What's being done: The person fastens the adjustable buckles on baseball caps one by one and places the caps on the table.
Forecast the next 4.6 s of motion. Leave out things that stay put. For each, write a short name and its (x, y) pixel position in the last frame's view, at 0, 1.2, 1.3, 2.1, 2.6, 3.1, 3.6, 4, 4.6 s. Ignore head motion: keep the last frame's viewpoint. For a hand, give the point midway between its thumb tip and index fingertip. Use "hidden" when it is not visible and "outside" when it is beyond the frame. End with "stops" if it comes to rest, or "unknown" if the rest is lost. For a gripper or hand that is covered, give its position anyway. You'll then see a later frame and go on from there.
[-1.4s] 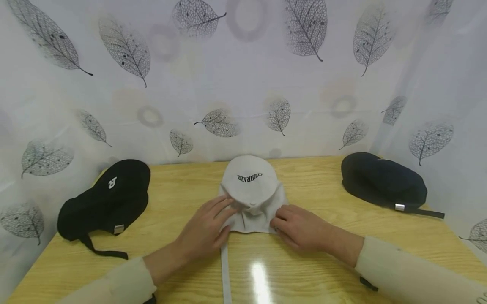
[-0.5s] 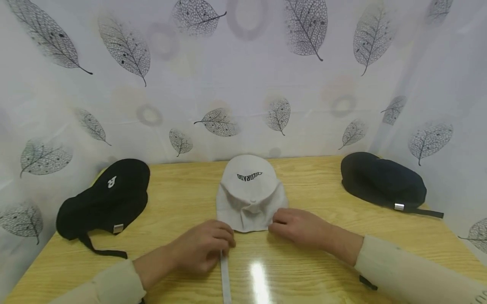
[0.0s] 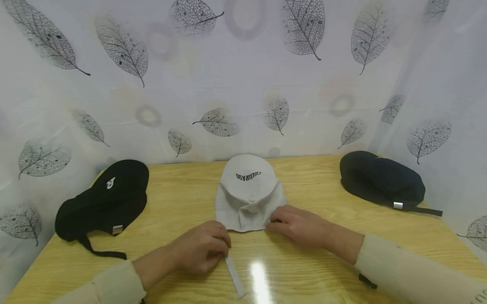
left hand: (224, 258) (226, 250) (226, 246) (226, 241) (227, 238) (234, 236) (234, 234) (241, 231) (239, 231)
right hand: (271, 230) (270, 229) (270, 229) (269, 226) (268, 226) (267, 224) (262, 222) (260, 221) (259, 219)

